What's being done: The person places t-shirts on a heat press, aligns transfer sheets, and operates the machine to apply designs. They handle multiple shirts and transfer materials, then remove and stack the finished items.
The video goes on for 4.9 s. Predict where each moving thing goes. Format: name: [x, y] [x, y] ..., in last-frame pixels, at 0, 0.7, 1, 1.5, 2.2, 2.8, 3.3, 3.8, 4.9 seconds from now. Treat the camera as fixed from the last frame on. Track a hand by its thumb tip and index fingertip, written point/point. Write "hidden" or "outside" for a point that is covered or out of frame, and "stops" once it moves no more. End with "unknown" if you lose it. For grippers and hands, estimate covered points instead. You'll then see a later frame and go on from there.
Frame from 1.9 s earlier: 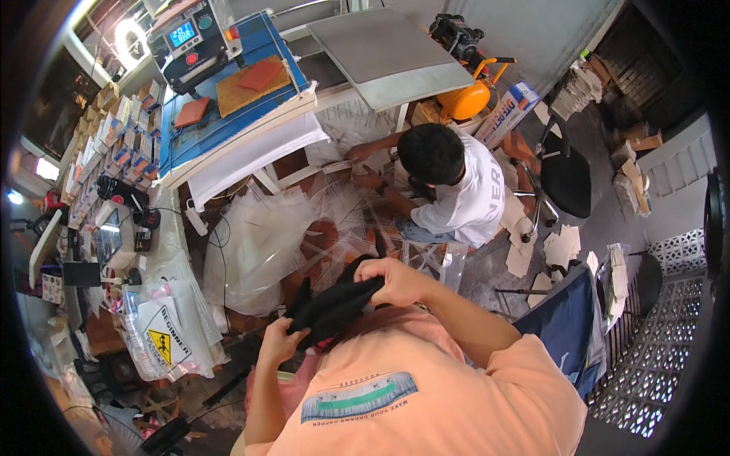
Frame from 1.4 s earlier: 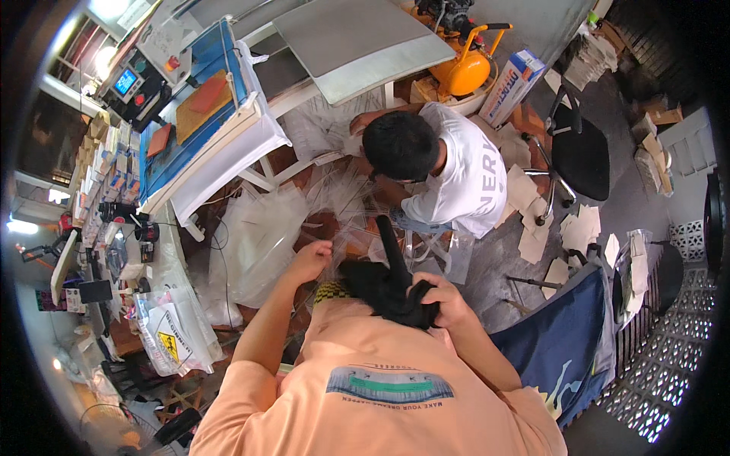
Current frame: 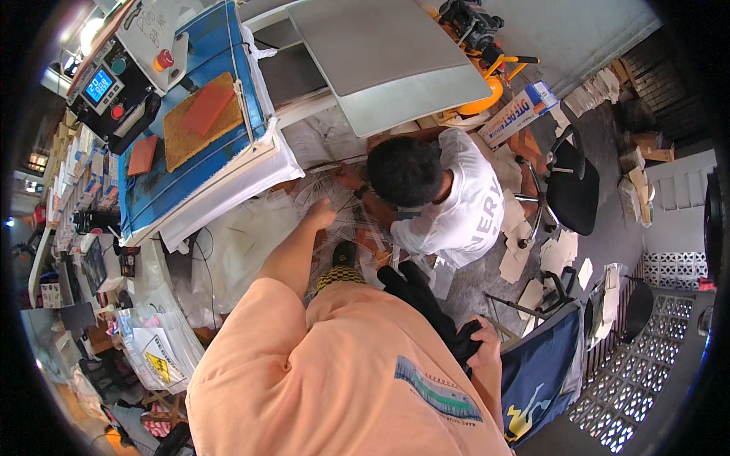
black Pickleball t-shirt: [431, 308] [433, 331] [435, 338] [432, 346] [436, 360] [425, 365] [422, 368] [447, 403] [433, 334]
left hand: [333, 214]/[329, 203] [322, 283]/[322, 282] [355, 282]/[357, 274] [524, 258]/[533, 220] [529, 257]/[529, 247] [563, 293]/[576, 250] [564, 295]/[579, 255] [611, 377]/[627, 344] [421, 334]/[423, 334]
right hand: [475, 336]/[472, 329] [473, 336]/[468, 330] [476, 344]/[472, 337] [463, 363]/[465, 353] [453, 371]/[455, 361] [429, 376]/[434, 369] [417, 380]/[417, 370] [448, 414]/[453, 409] [572, 251]/[569, 252]

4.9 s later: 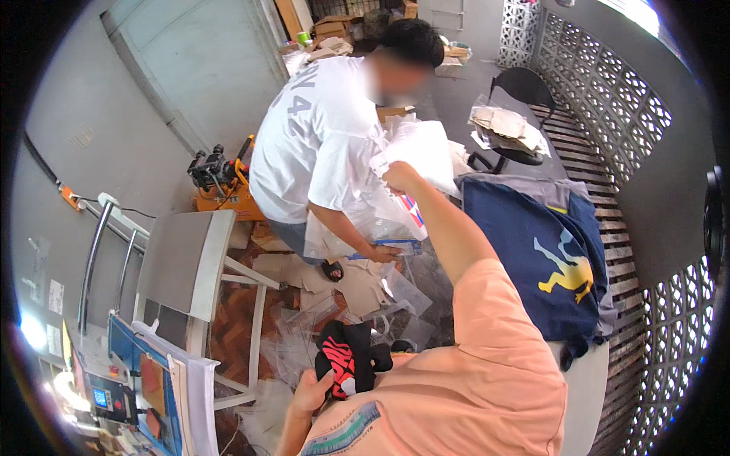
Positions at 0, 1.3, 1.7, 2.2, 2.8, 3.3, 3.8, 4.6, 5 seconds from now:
black Pickleball t-shirt: [348, 359] [353, 292] [305, 255] [326, 201] [315, 196] [277, 213] [242, 251] [152, 245] [187, 254]
left hand: [335, 369]/[344, 367] [340, 310]/[346, 314] [309, 280]/[316, 278] [322, 240]/[328, 246] [304, 258]/[302, 258] [276, 287]/[266, 280] [239, 350]/[229, 346] [98, 293]/[98, 294] [137, 291]/[131, 296]
right hand: [388, 180]/[390, 183] [365, 161]/[374, 149] [343, 143]/[360, 117] [389, 133]/[391, 134] [300, 227]/[296, 238] [321, 225]/[316, 220] [322, 202]/[319, 195] [143, 164]/[144, 162] [167, 195]/[169, 190]

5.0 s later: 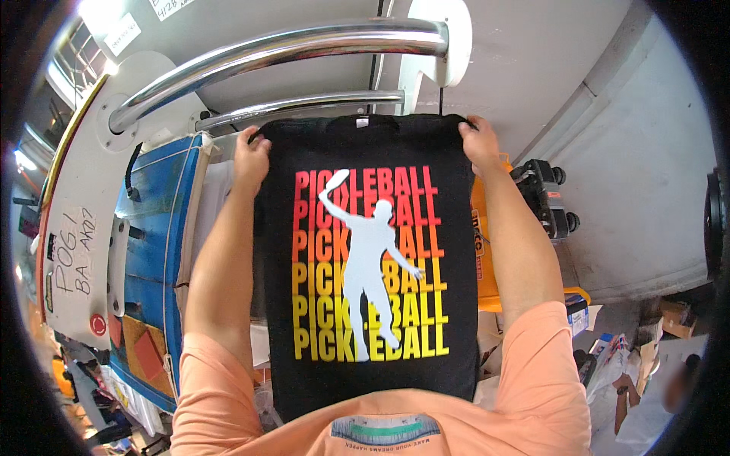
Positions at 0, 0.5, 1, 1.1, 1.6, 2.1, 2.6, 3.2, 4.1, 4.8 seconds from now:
black Pickleball t-shirt: [367, 260] [379, 267] [454, 248] stops
sliding heat press head with blue plate: [114, 251] [114, 251] [111, 281] [113, 255] [120, 258] [237, 281] [380, 224] [352, 233] stops
white Pickle Girls t-shirt: [212, 205] [212, 205] [212, 205] [212, 205] [212, 205] [212, 205] [212, 205] [173, 286] outside outside
left hand: [263, 144]/[251, 131] [298, 397]/[300, 381] [111, 355]/[89, 342] [112, 333]/[91, 326] [140, 346]/[115, 341] [293, 449]/[293, 439] [177, 387]/[180, 381] [144, 347]/[149, 345] unknown
right hand: [459, 127]/[466, 121] [425, 384]/[440, 359] [419, 408]/[440, 385] [417, 417]/[437, 398] [433, 432]/[436, 424] [246, 423]/[261, 418] [407, 382]/[488, 375] [356, 388]/[367, 386] unknown

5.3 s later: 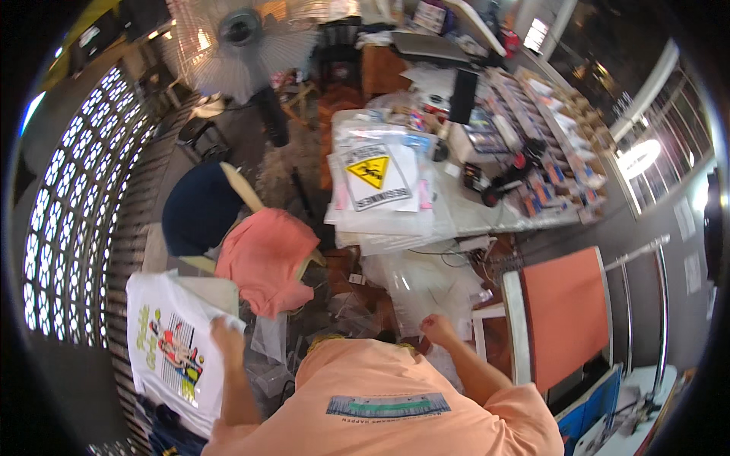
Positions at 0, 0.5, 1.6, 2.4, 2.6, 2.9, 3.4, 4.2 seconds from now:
plain white t-shirt: hidden hidden [462, 350] [378, 430] [384, 433] [412, 403] [465, 372] [554, 330]
cardboard shirt insert: hidden hidden hidden [390, 433] [381, 450] [401, 452] hidden hidden
left hand: [235, 326]/[229, 319] [378, 208]/[377, 196] [479, 297]/[488, 305] [407, 410]/[420, 406] [410, 408]/[419, 405] [421, 397]/[430, 399] [472, 314]/[482, 302] [544, 245]/[551, 243]
right hand: [413, 329]/[419, 326] [403, 281]/[403, 282] [421, 400]/[430, 394] [379, 441]/[374, 441] outside [385, 401]/[403, 397] [437, 427]/[445, 427] [561, 419]/[561, 417]

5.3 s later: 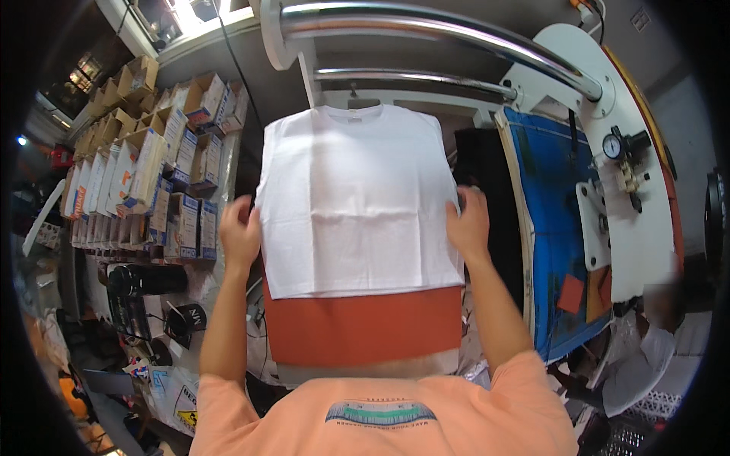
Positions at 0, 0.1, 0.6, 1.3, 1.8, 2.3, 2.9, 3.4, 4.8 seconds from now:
plain white t-shirt: [359, 205] [357, 210] [340, 219] outside hidden [322, 402] [347, 120] [356, 200] [352, 213]
left hand: [253, 208]/[248, 202] [258, 264]/[254, 268] [227, 257]/[227, 265] unknown
right hand: [447, 201]/[459, 189] [452, 247]/[463, 241] [477, 238]/[471, 220] unknown

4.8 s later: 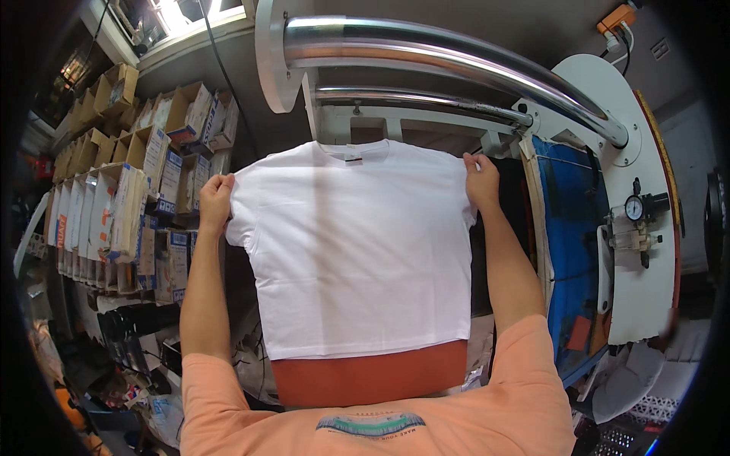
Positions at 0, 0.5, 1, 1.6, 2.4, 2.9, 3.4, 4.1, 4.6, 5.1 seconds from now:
plain white t-shirt: [359, 251] [362, 249] [360, 245] [364, 251] [362, 248] [370, 254] [365, 260] [361, 257] [361, 267] [363, 274]
left hand: [231, 174]/[234, 183] [293, 176]/[290, 157] [242, 193]/[234, 188] [274, 335]/[269, 331] [243, 216]/[268, 214] [294, 183]/[297, 175] [401, 195]/[410, 175] [340, 192]/[344, 177] [309, 370]/[310, 358] [317, 398]/[318, 387]
right hand: [464, 155]/[468, 164] [425, 168]/[439, 152] [467, 186]/[474, 191] [463, 312]/[470, 316] [467, 208]/[453, 206] [456, 167]/[460, 163] [440, 169]/[448, 158] [367, 196]/[377, 176] [426, 342]/[433, 323] [413, 388]/[417, 369]

